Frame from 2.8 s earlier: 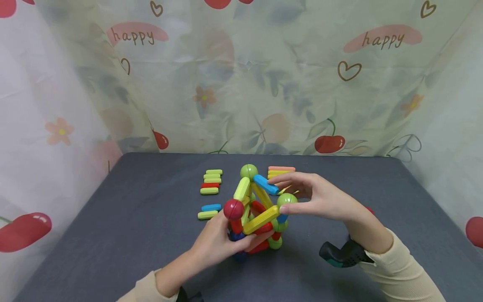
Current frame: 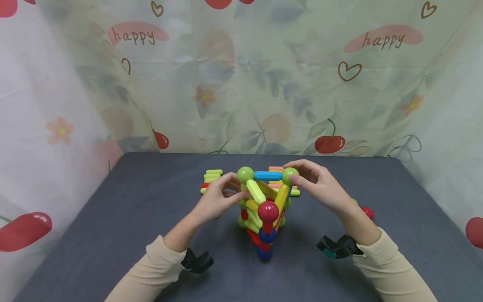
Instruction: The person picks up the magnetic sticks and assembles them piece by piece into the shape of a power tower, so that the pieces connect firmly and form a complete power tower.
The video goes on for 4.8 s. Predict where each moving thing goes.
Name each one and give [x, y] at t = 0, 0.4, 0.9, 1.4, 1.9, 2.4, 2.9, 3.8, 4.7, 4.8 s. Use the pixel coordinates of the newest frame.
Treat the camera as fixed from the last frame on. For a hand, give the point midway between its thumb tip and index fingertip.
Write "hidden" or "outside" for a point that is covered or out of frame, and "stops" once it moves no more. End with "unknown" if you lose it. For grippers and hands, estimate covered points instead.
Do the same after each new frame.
short lime magnetic stick: [209, 215] [209, 215] [209, 215] [209, 215] [209, 215] [210, 214] [211, 211] [269, 184] [275, 187] [274, 187]
left hand: [248, 189] [248, 190] [249, 183] [250, 175] [233, 188] [212, 216] [214, 211] [272, 185] [277, 189] [275, 191]
right hand: [286, 173] [283, 194] [283, 194] [281, 192] [282, 194] [281, 194] [282, 194] [282, 194] [288, 183] [292, 178]

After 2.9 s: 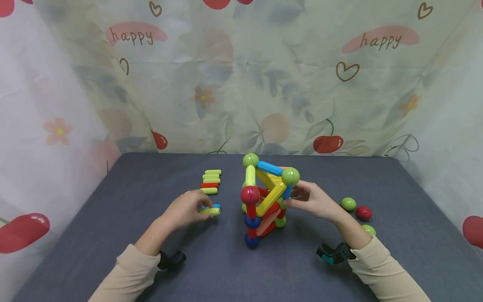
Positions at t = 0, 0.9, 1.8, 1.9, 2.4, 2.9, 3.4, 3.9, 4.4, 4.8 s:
short lime magnetic stick: [211, 211] [268, 184] [274, 186] stops
short blue magnetic stick: [216, 206] [216, 206] [216, 206] [216, 206] [216, 206] [216, 206] [216, 206] [211, 209] [214, 207] [225, 171]
left hand: [213, 211] [270, 185] [275, 189] [274, 190] [248, 197] [250, 197] [251, 203] [219, 211] [215, 207] [226, 175]
right hand: [281, 194] [281, 194] [287, 182] [291, 178] [291, 176] [291, 177] [291, 177] [292, 177] [288, 186] [287, 187]

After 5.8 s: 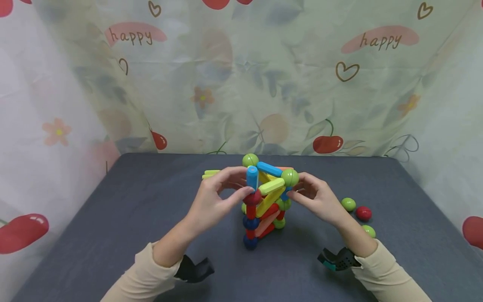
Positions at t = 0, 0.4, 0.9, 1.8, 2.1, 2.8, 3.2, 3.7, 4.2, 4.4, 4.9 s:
short lime magnetic stick: hidden hidden [210, 191] [216, 172] [230, 148] [251, 144] [252, 145] [253, 141] stops
short red magnetic stick: [209, 186] [209, 186] [209, 186] [209, 186] [209, 186] [209, 186] [209, 186] [209, 186] [214, 186] [214, 189] [223, 177]
left hand: [251, 182] [237, 179] [213, 192] [217, 174] [231, 149] [250, 147] [250, 149] [223, 176] [215, 188] [214, 188] [226, 178]

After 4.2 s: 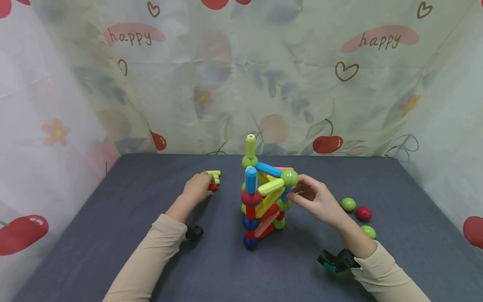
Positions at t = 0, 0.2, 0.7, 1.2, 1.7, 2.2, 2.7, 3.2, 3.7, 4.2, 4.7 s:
short red magnetic stick: [213, 187] [213, 189] [222, 177] [252, 156] [284, 162] [290, 161] stops
green magnetic ball: [348, 205] [348, 205] [348, 205] [348, 205] [348, 205] [348, 205] [348, 205] [348, 205] [348, 205] [345, 202] [316, 152]
left hand: [215, 188] [214, 189] [226, 179] [252, 158] [284, 158] [290, 156] [269, 158] [251, 194] stops

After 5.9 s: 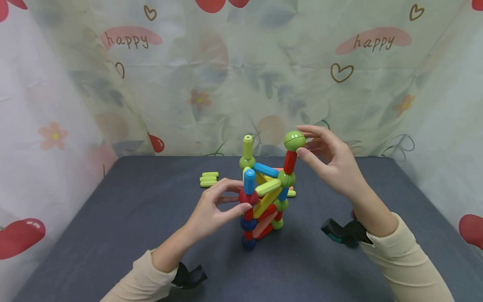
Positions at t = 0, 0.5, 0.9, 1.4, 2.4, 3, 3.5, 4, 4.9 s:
red magnetic ball: [359, 214] [359, 214] [359, 214] [349, 191] [256, 125] [250, 130] stops
dark blue magnetic ball: [351, 238] [351, 238] [351, 238] [351, 238] [351, 238] [351, 238] [351, 238] [351, 238] [345, 225]
right hand: [298, 142] [325, 172] [348, 202] [339, 188] [254, 126] [246, 133] [288, 126] [335, 194] [339, 223]

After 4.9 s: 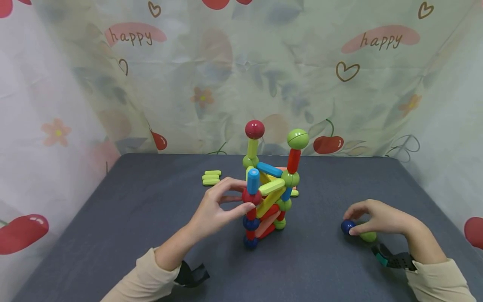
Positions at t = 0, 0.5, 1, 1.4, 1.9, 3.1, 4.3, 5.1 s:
dark blue magnetic ball: [349, 226] [313, 178] [259, 160] [255, 163] stops
long lime magnetic stick: [294, 193] [294, 193] [294, 193] [294, 193] [294, 193] [293, 193] [308, 155] [276, 171]
right hand: [342, 224] [313, 180] [261, 162] [258, 163] [288, 152] [281, 186] [308, 163] [280, 175]

